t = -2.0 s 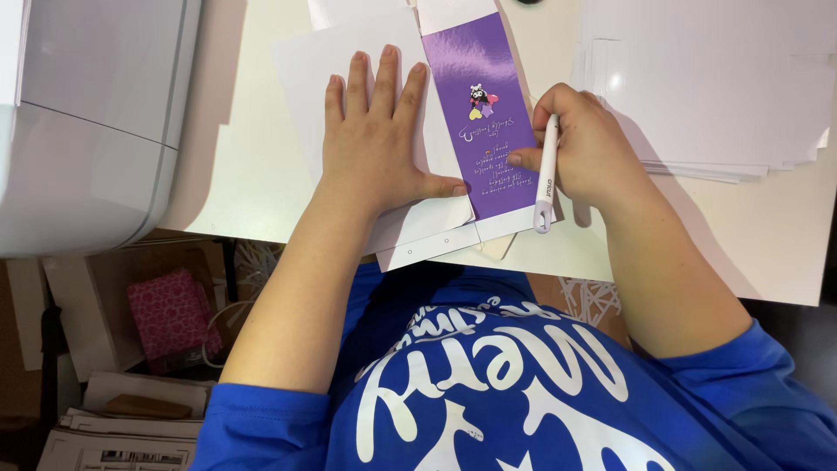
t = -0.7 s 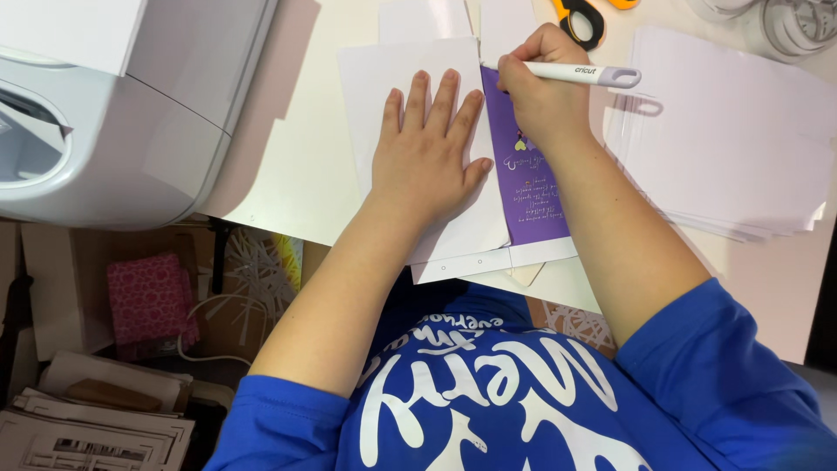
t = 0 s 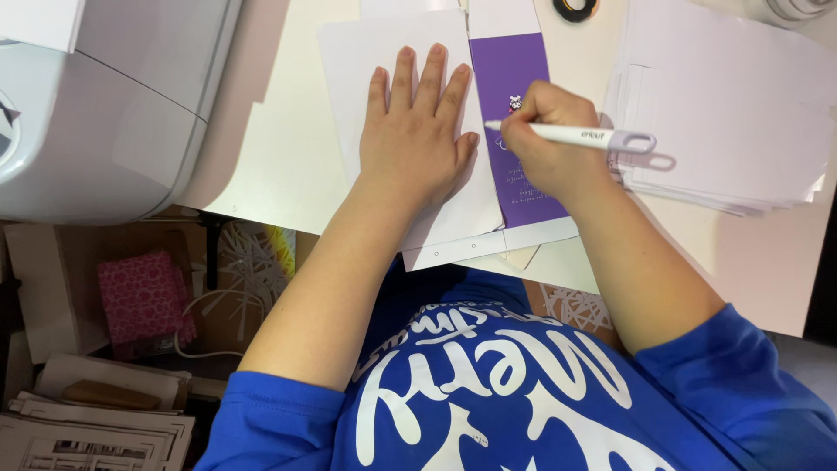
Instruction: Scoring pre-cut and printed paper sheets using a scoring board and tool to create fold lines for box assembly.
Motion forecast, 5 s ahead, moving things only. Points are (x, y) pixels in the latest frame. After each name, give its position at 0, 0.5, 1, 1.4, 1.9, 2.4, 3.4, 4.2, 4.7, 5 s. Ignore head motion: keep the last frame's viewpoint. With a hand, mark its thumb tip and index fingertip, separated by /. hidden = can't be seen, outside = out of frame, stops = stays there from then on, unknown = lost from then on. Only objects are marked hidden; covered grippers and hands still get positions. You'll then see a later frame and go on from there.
white Cricut scoring stylus: (572, 135) (595, 245) (569, 196) (561, 209) (566, 250) (580, 239) (546, 46) (578, 254) (557, 271) (574, 280)
left hand: (477, 130)/(461, 65) (474, 126)/(461, 62) (487, 134)/(471, 61) (485, 135)/(470, 62) (485, 136)/(469, 63) (495, 154)/(473, 64) (492, 207)/(465, 65) (495, 208)/(469, 62) (503, 163)/(469, 71) (511, 150)/(473, 76)
right hand: (515, 121)/(524, 137) (527, 224)/(538, 237) (520, 172)/(511, 162) (508, 218)/(512, 177) (511, 208)/(515, 217) (508, 217)/(517, 222) (489, 30)/(500, 44) (516, 225)/(526, 237) (504, 237)/(500, 239) (503, 237)/(507, 252)

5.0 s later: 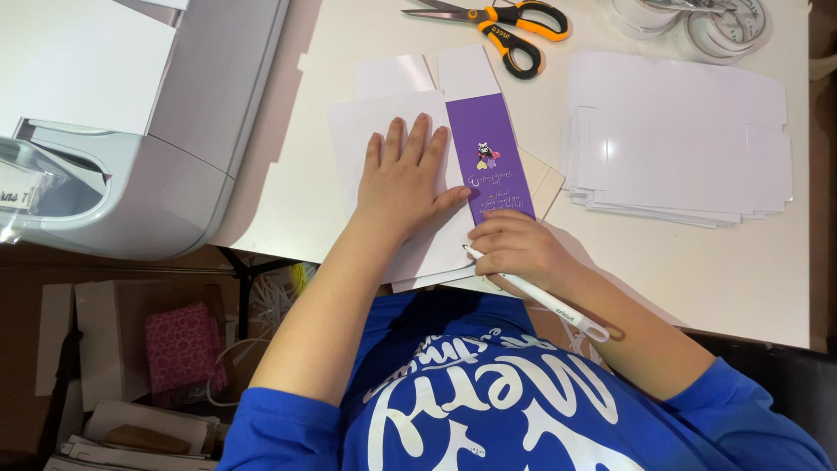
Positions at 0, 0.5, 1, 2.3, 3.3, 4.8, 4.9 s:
white Cricut scoring stylus: (536, 293) (545, 309) (544, 181) (531, 247) (498, 127) stops
purple printed box template: (455, 177) (455, 177) (455, 177) (386, 201) stops
white rectangular guide card: (402, 186) (411, 213) (413, 213) (348, 163) (353, 162) stops
left hand: (474, 187)/(440, 132) (481, 206)/(444, 148) (481, 208)/(446, 151) (434, 175)/(434, 145) (439, 173)/(438, 141) stops
right hand: (471, 259)/(476, 272) (484, 275)/(484, 291) (497, 162)/(487, 155) (512, 228)/(519, 224) (494, 113)/(509, 105) stops

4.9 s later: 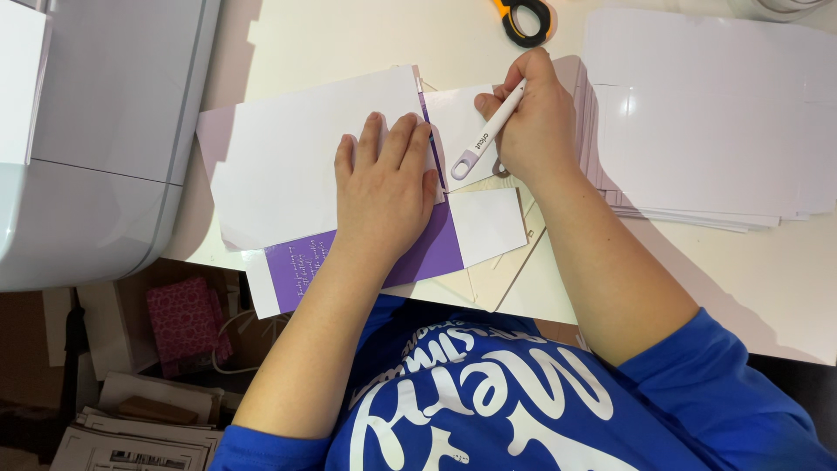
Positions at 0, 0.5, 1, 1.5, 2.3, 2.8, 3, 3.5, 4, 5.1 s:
white Cricut scoring stylus: (498, 119) (496, 123) (497, 122) (491, 123) (506, 147) (536, 204) (539, 233) (537, 250) (533, 252) (486, 125)
right hand: (485, 99)/(509, 93) (486, 99)/(507, 93) (488, 100)/(508, 93) (485, 101)/(505, 99) (478, 125)/(506, 121) (496, 196)/(528, 171) (502, 227)/(539, 204) (503, 232)/(535, 216) (504, 232)/(532, 220) (478, 101)/(500, 102)

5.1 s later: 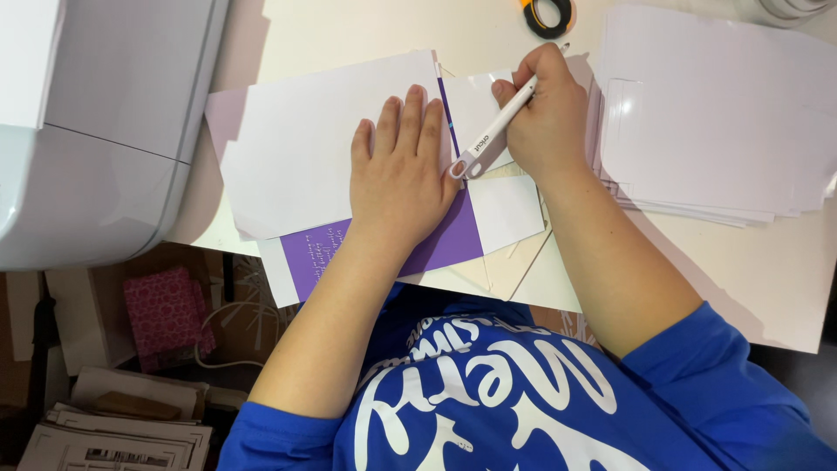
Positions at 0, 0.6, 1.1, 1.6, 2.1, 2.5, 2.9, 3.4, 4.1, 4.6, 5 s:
white Cricut scoring stylus: (507, 111) (508, 112) (507, 111) (508, 110) (551, 214) (550, 250) (549, 251) (550, 251) (519, 81) (522, 111) (538, 176)
right hand: (500, 87)/(523, 88) (504, 88)/(523, 90) (503, 86)/(522, 88) (502, 87)/(524, 89) (532, 188)/(553, 180) (527, 228)/(547, 213) (526, 229)/(554, 225) (526, 228)/(558, 222) (454, 74)/(467, 80) (470, 113)/(482, 121) (479, 164)/(494, 178)

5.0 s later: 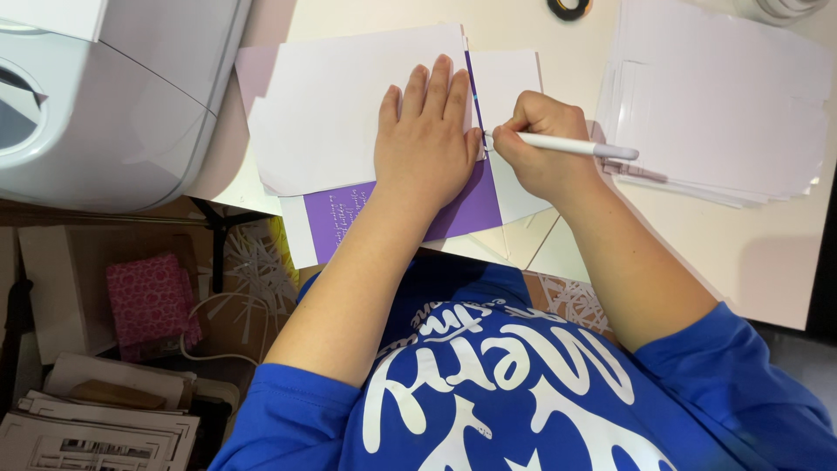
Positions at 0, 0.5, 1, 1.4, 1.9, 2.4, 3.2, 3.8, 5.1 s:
white Cricut scoring stylus: (562, 144) (577, 210) (609, 144) (540, 61) (544, 51) (555, 192) (580, 233) (567, 174) (790, 205)
purple printed box template: (399, 147) (399, 147) (399, 147) (399, 147) (399, 147) (399, 147) (414, 151) (453, 79) (740, 98)
white rectangular guide card: (365, 111) (365, 111) (365, 111) (365, 111) (365, 111) (365, 111) (365, 111) (342, 124) (490, 172)
left hand: (478, 130)/(460, 71) (474, 129)/(459, 71) (474, 129)/(460, 71) (474, 130)/(459, 72) (474, 130)/(460, 71) (473, 130)/(461, 71) (493, 257)/(483, 143) (484, 129)/(453, 115) (504, 148)/(504, 83)
right hand: (504, 133)/(519, 146) (510, 189)/(526, 203) (522, 138)/(540, 145) (484, 51)/(496, 57) (485, 44)/(499, 53) (503, 164)/(514, 175) (538, 205)/(563, 180) (505, 120)/(509, 115) (784, 140)/(811, 151)

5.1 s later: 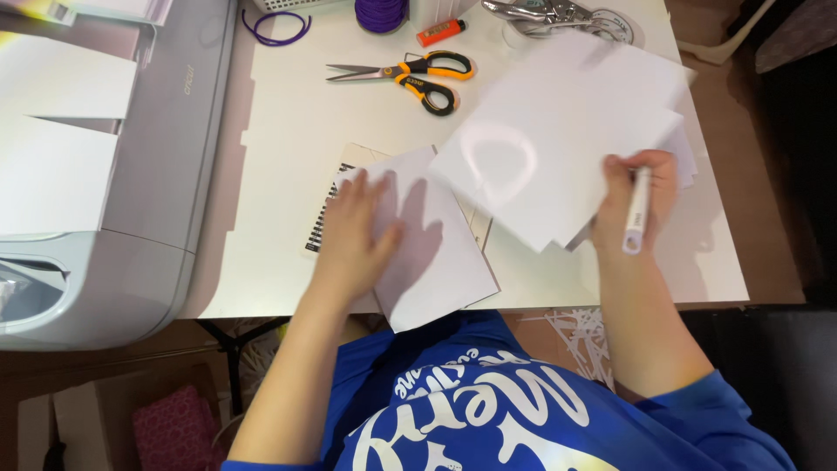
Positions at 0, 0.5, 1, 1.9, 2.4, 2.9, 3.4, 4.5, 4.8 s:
white Cricut scoring stylus: (638, 204) (616, 219) (581, 232) (464, 252) (456, 294) (491, 249) (567, 211) (437, 152) (420, 198)
purple printed box template: (562, 141) (579, 142) (594, 141) (579, 142) stops
white rectangular guide card: (421, 239) (409, 230) (404, 227) (388, 229) (384, 234) (440, 190) (506, 154) (490, 153) (490, 153)
glossy white box template: (55, 131) (55, 131) (55, 131) outside outside (226, 207) (344, 239) (377, 238) (339, 238)
left hand: (400, 222)/(386, 178) (420, 251)/(407, 209) (418, 245)/(401, 205) (112, 178)/(39, 162) (85, 183)/(120, 203) (389, 211)/(385, 201) (453, 224)/(452, 214) (313, 195)/(252, 149) (271, 190)/(242, 150)
right hand: (612, 159)/(630, 163) (685, 185)/(707, 161) (590, 210)/(598, 206) (435, 248)/(442, 229) (439, 313)/(431, 269) (498, 202)/(486, 224) (579, 200)/(558, 187) (392, 158)/(403, 145) (398, 188)/(404, 169)

